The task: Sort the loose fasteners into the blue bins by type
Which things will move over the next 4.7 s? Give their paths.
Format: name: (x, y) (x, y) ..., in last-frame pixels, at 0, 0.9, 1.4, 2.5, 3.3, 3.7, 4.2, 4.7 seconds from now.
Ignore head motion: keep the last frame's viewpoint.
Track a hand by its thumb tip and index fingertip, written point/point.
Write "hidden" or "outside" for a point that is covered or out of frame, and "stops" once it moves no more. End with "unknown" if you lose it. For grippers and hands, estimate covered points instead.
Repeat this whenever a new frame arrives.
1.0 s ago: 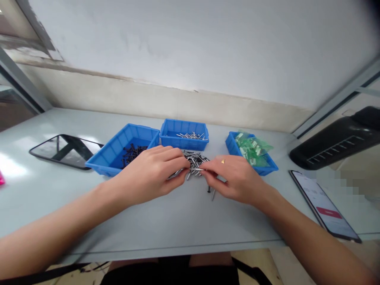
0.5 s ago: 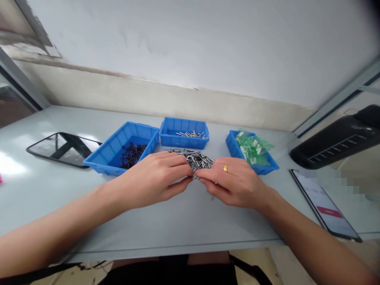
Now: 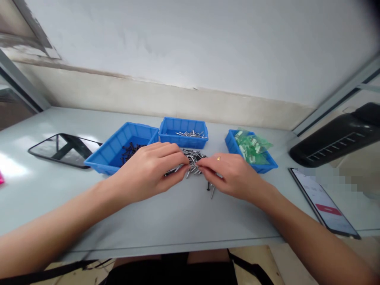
silver screw: (194, 165) (195, 167) (196, 177) (197, 171) (193, 170) stops
left hand: (184, 171)/(186, 169) (184, 173)/(189, 170) (190, 182)/(190, 182) (186, 176)/(194, 173) (188, 176)/(187, 176) (186, 172)/(187, 171) stops
right hand: (204, 171)/(199, 170) (204, 172)/(200, 172) (205, 182)/(198, 180) (198, 175)/(198, 177) (201, 175)/(196, 171) (203, 172)/(197, 168) (200, 171)/(197, 172) (201, 171)/(198, 171)

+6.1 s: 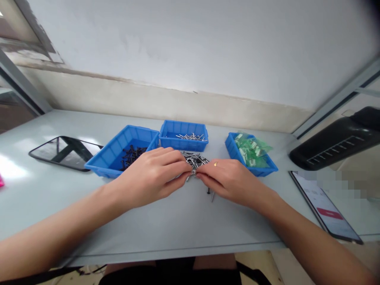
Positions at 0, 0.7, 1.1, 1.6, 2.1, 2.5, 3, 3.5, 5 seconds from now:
left hand: (186, 176)/(189, 174) (186, 175)/(186, 175) (190, 180)/(186, 180) (191, 184)/(190, 182) (192, 183)/(198, 177) (189, 178)/(193, 175) (189, 181)/(193, 181) (186, 175)/(189, 175) (184, 174)/(186, 172)
right hand: (201, 177)/(199, 178) (203, 176)/(199, 175) (201, 178)/(200, 180) (200, 182)/(201, 185) (197, 184)/(200, 188) (204, 180)/(200, 177) (205, 179)/(202, 174) (203, 174)/(198, 171) (203, 176)/(196, 169)

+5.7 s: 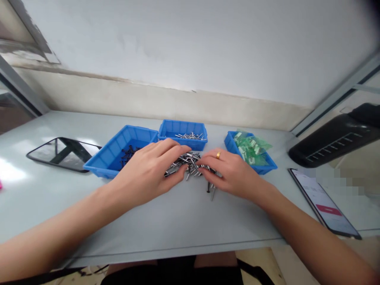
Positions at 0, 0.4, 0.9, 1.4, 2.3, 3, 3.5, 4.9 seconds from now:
left hand: (185, 166)/(190, 153) (190, 190)/(192, 186) (185, 188)/(186, 186) (186, 187)/(185, 185) (191, 175)/(193, 169) (188, 171)/(189, 172) (188, 174)/(190, 171) (188, 177)/(188, 179)
right hand: (203, 171)/(197, 168) (202, 157)/(206, 129) (203, 168)/(196, 164) (200, 175)/(195, 178) (206, 170)/(201, 169) (203, 169)/(201, 169) (201, 173)/(198, 175) (201, 180)/(196, 179)

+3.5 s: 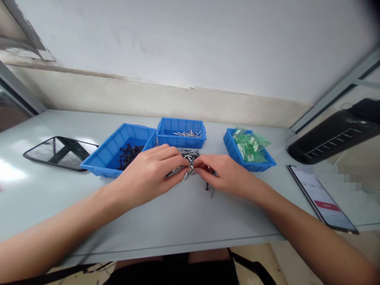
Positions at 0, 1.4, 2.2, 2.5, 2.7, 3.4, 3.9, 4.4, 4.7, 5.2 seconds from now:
silver screw: (192, 168) (190, 173) (188, 172) (187, 171) (187, 171) (190, 180) (195, 165) (190, 174) (189, 169) (185, 172)
left hand: (185, 173)/(187, 170) (185, 176)/(186, 178) (184, 175)/(186, 175) (183, 175)/(185, 175) (183, 176)/(183, 176) (187, 179)/(196, 178) (184, 168)/(190, 164) (186, 178)/(190, 177) (185, 174)/(189, 173) (186, 176)/(187, 175)
right hand: (199, 172)/(195, 173) (198, 178)/(194, 178) (198, 184)/(191, 183) (200, 183)/(191, 179) (198, 184)/(189, 180) (196, 180)/(197, 183) (203, 168)/(199, 169) (200, 182)/(192, 180) (201, 179)/(192, 174) (199, 185)/(186, 177)

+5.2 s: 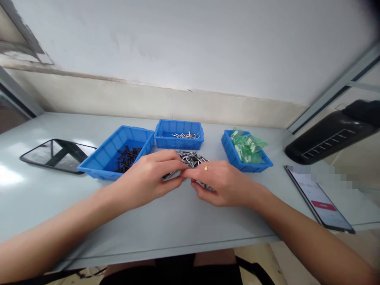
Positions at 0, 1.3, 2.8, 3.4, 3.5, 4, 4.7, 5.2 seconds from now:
silver screw: (183, 173) (195, 172) (193, 172) hidden hidden hidden hidden hidden
left hand: (184, 177)/(186, 176) (183, 173)/(187, 170) (182, 172)/(187, 169) (184, 186)/(187, 181) (183, 188)/(186, 184) (183, 189)/(183, 187) (182, 189)/(180, 190) (182, 181)/(189, 173)
right hand: (197, 185)/(184, 178) (206, 178)/(194, 175) (197, 179)/(192, 177) (200, 153)/(203, 124) (202, 153)/(198, 134) (198, 174)/(193, 171) (203, 178)/(203, 177) (214, 157)/(208, 157)

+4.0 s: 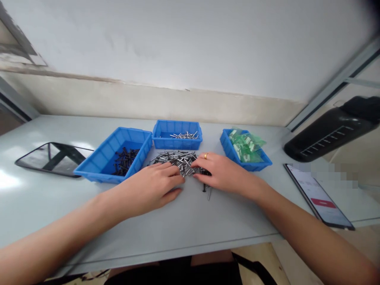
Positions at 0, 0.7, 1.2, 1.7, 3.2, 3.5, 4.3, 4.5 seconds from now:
left hand: (181, 191)/(182, 189) (180, 191)/(179, 191) (180, 183)/(187, 175) (183, 177)/(182, 174) stops
right hand: (196, 175)/(192, 172) (202, 179)/(202, 178) (212, 157)/(206, 158) (200, 172)/(188, 171) (194, 177)/(191, 176) (195, 180)/(191, 180) (195, 182)/(190, 177) (195, 181)/(192, 180)

